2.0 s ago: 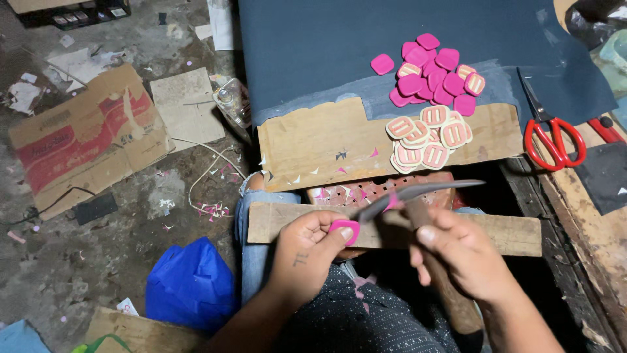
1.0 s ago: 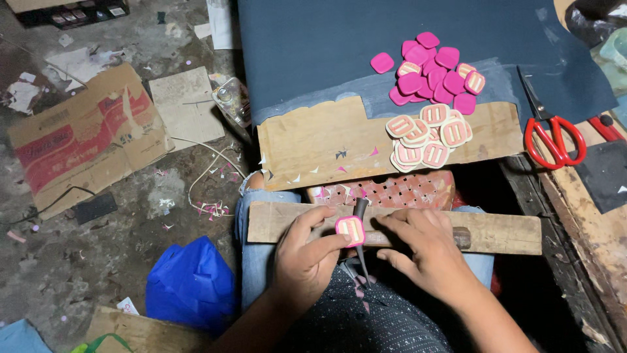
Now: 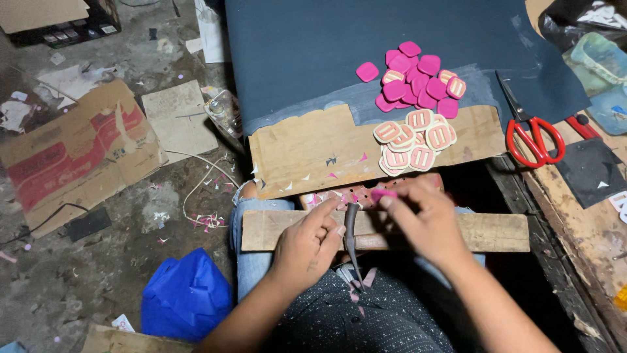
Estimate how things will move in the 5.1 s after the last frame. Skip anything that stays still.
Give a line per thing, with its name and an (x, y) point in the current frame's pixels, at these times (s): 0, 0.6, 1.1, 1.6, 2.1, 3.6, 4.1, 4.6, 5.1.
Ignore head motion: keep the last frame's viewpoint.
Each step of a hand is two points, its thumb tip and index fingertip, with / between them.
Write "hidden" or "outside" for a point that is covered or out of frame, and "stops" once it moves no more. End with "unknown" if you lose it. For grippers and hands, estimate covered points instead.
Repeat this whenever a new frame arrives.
pink and cream square buckle piece: (384, 197) (440, 98) stops
pink and cream square buckle piece: hidden (439, 136) (410, 167) (343, 228) (347, 237) (332, 227) (342, 240) stops
left hand: (337, 233)/(338, 203) (333, 228)/(334, 206) (333, 218)/(336, 209) (340, 230)/(348, 221) (349, 238)/(353, 231) (337, 231)/(331, 218) (344, 238)/(350, 232) (349, 244)/(354, 237) (348, 241)/(355, 238)
right hand: (387, 203)/(387, 195) (430, 137)/(453, 125) (408, 174)/(420, 171) (358, 236)/(363, 220) (366, 234)/(362, 226) unknown

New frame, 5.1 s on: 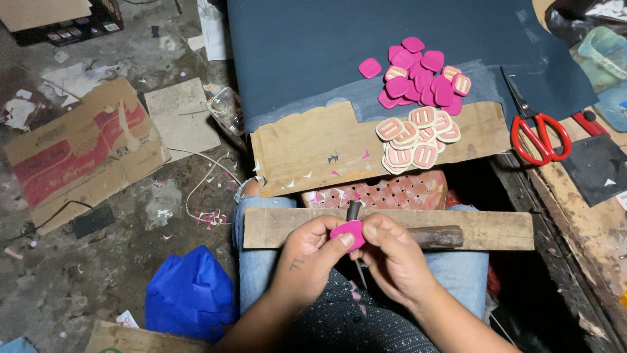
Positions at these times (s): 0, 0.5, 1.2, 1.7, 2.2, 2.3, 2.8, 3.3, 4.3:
hammer with wooden handle: (402, 237) (402, 237) (402, 237) (402, 237) (402, 237) (402, 237) (402, 237) (404, 238) (322, 172)
pink and cream square buckle piece: (348, 236) (347, 232) (350, 237) (350, 240) (347, 249) (347, 246) (340, 229) (262, 219) (265, 224)
left hand: (350, 239)/(357, 236) (349, 238)/(354, 231) (351, 246)/(354, 239) (348, 244)/(354, 238) (347, 252)/(353, 247) (346, 248)/(351, 244) (332, 233)/(343, 227) (261, 221)/(258, 207) (262, 221)/(263, 216)
right hand: (370, 227)/(364, 236) (368, 227)/(363, 226) (372, 226)/(366, 236) (371, 227)/(366, 235) (372, 229)/(360, 243) (375, 229)/(359, 242) (350, 246)/(352, 240) (419, 254)/(421, 212) (313, 215)/(324, 193)

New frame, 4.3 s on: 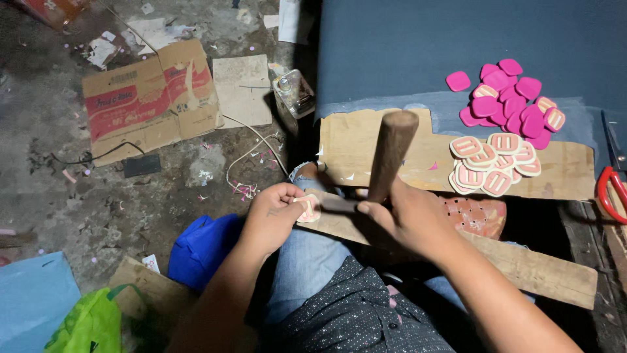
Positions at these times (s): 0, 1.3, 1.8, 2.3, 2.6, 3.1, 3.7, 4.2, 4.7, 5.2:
hammer with wooden handle: (386, 172) (323, 162) (329, 159) (327, 159) (334, 167) (323, 161) (328, 168) (314, 177) (317, 165) (321, 167)
right hand: (363, 211)/(377, 193) (328, 206)/(346, 188) (329, 206)/(335, 181) (329, 206)/(332, 180) (333, 210)/(337, 185) (329, 206)/(332, 183) (330, 211)/(337, 189) (330, 212)/(341, 194) (326, 207)/(331, 189) (328, 210)/(334, 190)

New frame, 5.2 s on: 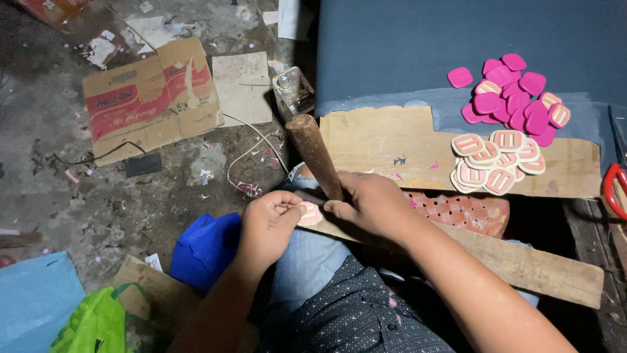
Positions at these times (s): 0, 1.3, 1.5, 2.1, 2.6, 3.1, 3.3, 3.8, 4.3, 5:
hammer with wooden handle: (320, 167) (329, 167) (331, 165) (331, 160) (335, 159) (340, 160) (343, 161) (338, 179) (317, 166) (306, 174)
right hand: (328, 209)/(334, 190) (330, 211)/(337, 194) (329, 210)/(337, 193) (331, 208)/(334, 191) (335, 209)/(335, 189) (333, 210)/(335, 194) (336, 212)/(335, 195) (337, 218)/(343, 202) (326, 208)/(332, 192) (329, 211)/(341, 196)

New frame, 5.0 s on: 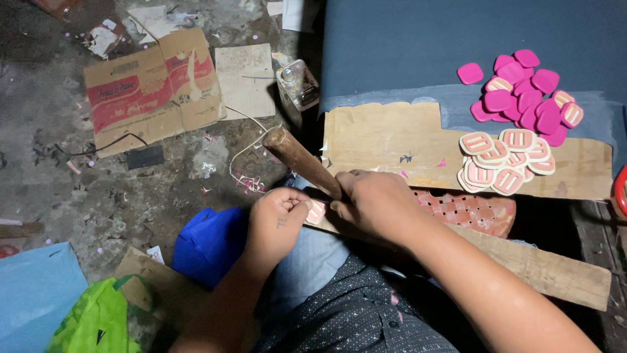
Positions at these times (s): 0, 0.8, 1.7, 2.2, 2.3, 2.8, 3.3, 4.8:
hammer with wooden handle: (311, 171) (351, 169) (323, 161) (333, 158) (334, 162) (339, 167) (339, 165) (326, 162)

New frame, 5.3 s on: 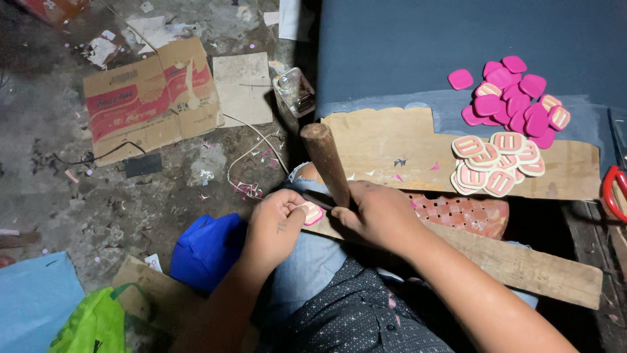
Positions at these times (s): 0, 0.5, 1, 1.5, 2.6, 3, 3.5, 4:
hammer with wooden handle: (330, 173) (327, 179) (332, 171) (328, 162) (329, 178) (323, 165) (316, 168) (309, 169)

